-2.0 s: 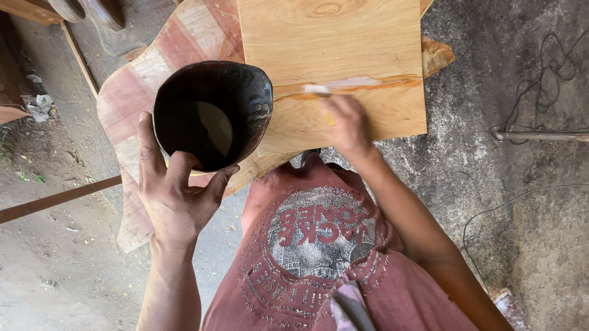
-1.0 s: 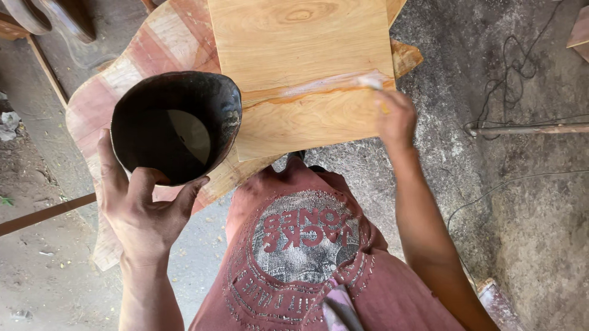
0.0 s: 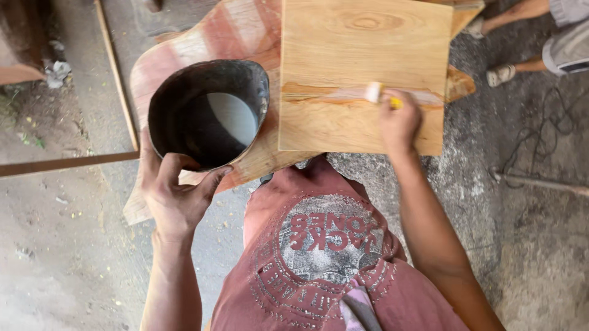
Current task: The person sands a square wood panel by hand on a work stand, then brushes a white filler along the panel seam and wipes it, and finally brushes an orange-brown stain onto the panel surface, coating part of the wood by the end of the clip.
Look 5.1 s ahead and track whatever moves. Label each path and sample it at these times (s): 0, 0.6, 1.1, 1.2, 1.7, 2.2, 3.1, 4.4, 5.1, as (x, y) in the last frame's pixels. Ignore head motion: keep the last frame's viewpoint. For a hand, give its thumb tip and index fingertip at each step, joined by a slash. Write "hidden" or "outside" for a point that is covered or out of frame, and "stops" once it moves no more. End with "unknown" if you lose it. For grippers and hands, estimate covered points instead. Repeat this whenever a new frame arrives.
dark open can with green-yellow label: (208, 115) (211, 115) (196, 113) (192, 116) (162, 93) (325, 43) outside outside outside
small yellow-handled brush: (385, 97) (309, 91) (280, 115) (285, 121) (422, 126) (550, 149) outside outside outside
left hand: (232, 170)/(193, 162) (220, 171)/(188, 164) (203, 175)/(171, 178) (194, 175)/(166, 178) (203, 158)/(167, 164) (420, 143)/(373, 139) outside outside (526, 35)/(507, 37)
right hand: (382, 96)/(383, 89) (314, 91)/(312, 84) (293, 111)/(282, 109) (288, 114)/(278, 113) (421, 130)/(422, 120) (549, 153)/(555, 147) outside outside outside

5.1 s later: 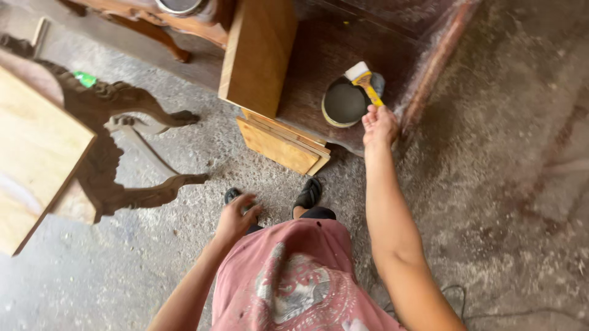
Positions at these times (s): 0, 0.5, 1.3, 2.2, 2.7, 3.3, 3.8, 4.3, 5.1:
left hand: (259, 207)/(253, 197) (234, 227)/(229, 216) (127, 252)/(138, 254) (15, 272)/(42, 235) (36, 251)/(18, 231) (46, 236)/(30, 228) (48, 263)/(30, 260) outside outside
right hand: (387, 93)/(380, 93) (371, 101)/(370, 113) (178, 225)/(171, 221) outside outside outside outside outside outside

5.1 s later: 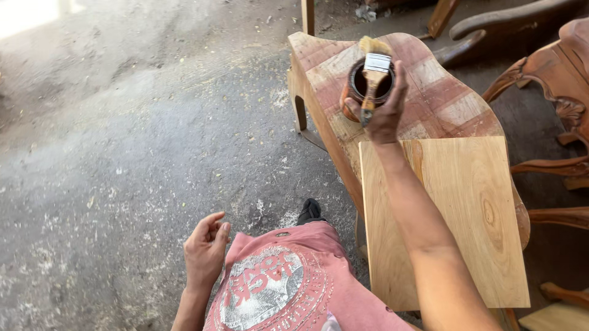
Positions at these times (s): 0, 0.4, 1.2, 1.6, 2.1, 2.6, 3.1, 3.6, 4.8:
orange-brown stain can: (366, 88) (361, 87) (362, 105) (365, 110) (363, 104) (362, 95) stops
wide brush with orange and black handle: (373, 81) (366, 83) (386, 77) (367, 96) (378, 128) (380, 226) outside (380, 306) (360, 230)
square wood panel: (446, 221) (446, 221) (446, 221) (446, 221) (446, 221) (446, 221) (399, 241) (398, 233) (404, 235)
left hand: (226, 224)/(223, 213) (270, 148)/(271, 136) (346, 134)/(364, 76) (346, 139)/(375, 88) (345, 128)/(371, 79) (311, 165)/(331, 149) (333, 198)/(351, 195) (347, 186)/(358, 174) (382, 182)/(400, 158)
right hand: (346, 100)/(400, 65) (339, 107)/(361, 83) (384, 93)/(394, 89) (360, 99)/(370, 95) (384, 140)/(387, 145) (382, 258)/(378, 249) outside (386, 295)/(387, 298) (360, 230)/(363, 231)

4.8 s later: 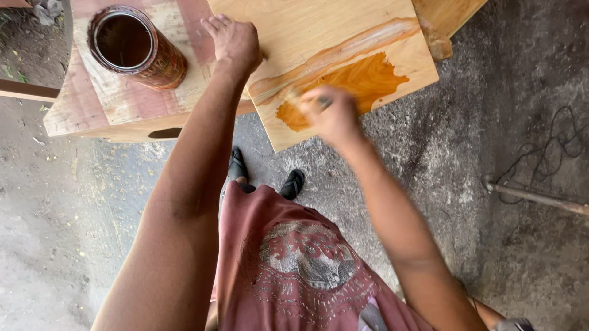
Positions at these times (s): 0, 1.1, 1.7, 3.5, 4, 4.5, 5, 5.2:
wide brush with orange and black handle: (309, 101) (393, 93) (426, 38) (301, 141) (287, 149) (346, 162) (314, 176) (266, 187)
square wood panel: (327, 53) (326, 58) (327, 64) (324, 80) (314, 82) (304, 85) (286, 90) (285, 87)
left hand: (263, 59)/(239, 29) (270, 69)/(240, 37) (264, 69)/(237, 38) (269, 67)/(254, 15) unknown
right hand: (310, 101)/(312, 98) (391, 98)/(395, 91) (426, 47)/(428, 38) (300, 149)/(300, 147) (288, 150)/(291, 147) (335, 160)/(338, 157) (299, 181)/(302, 177) (267, 188)/(272, 182)

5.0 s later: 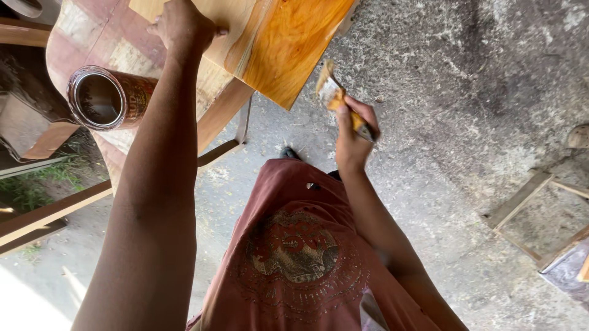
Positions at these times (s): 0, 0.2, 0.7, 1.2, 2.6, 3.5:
wide brush with orange and black handle: (342, 103) (301, 144) (302, 128) (330, 61) outside outside
square wood panel: (258, 35) (255, 32) (259, 20) outside (269, 3) outside
left hand: (226, 30)/outside (229, 29)/(190, 3) (228, 29)/(193, 16) (229, 30)/(196, 31) (228, 35)/(184, 31) (231, 37)/(188, 27)
right hand: (330, 118)/(331, 112) (302, 144)/(304, 136) (297, 129)/(299, 121) (334, 51)/(338, 54) outside outside

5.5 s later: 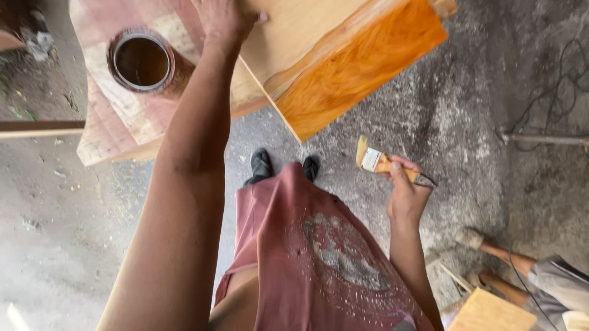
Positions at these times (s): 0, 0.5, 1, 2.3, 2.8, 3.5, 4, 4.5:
orange-brown stain can: (149, 63) (149, 63) (149, 63) (138, 67) (39, 150) (81, 162) (144, 83) (185, 74)
wide brush with orange and black handle: (391, 165) (407, 158) (441, 155) (329, 111) (397, 62) (115, 104) (348, 16) (265, 26)
square wood panel: (331, 48) (332, 52) (299, 44) outside stops
left hand: (271, 19)/outside (276, 81)/(230, 80) (315, 109)/(313, 132) (179, 82)/(108, 72) (106, 141)/(11, 161) (134, 159)/(55, 169) (187, 106)/(117, 76) (222, 103)/(147, 68)
right hand: (394, 163)/(395, 158) (417, 157)/(416, 156) (456, 158)/(454, 156) (343, 101)/(337, 98) (402, 43)/(396, 51) (123, 104)/(116, 99) (331, 16)/(335, 17) (261, 31)/(254, 20)

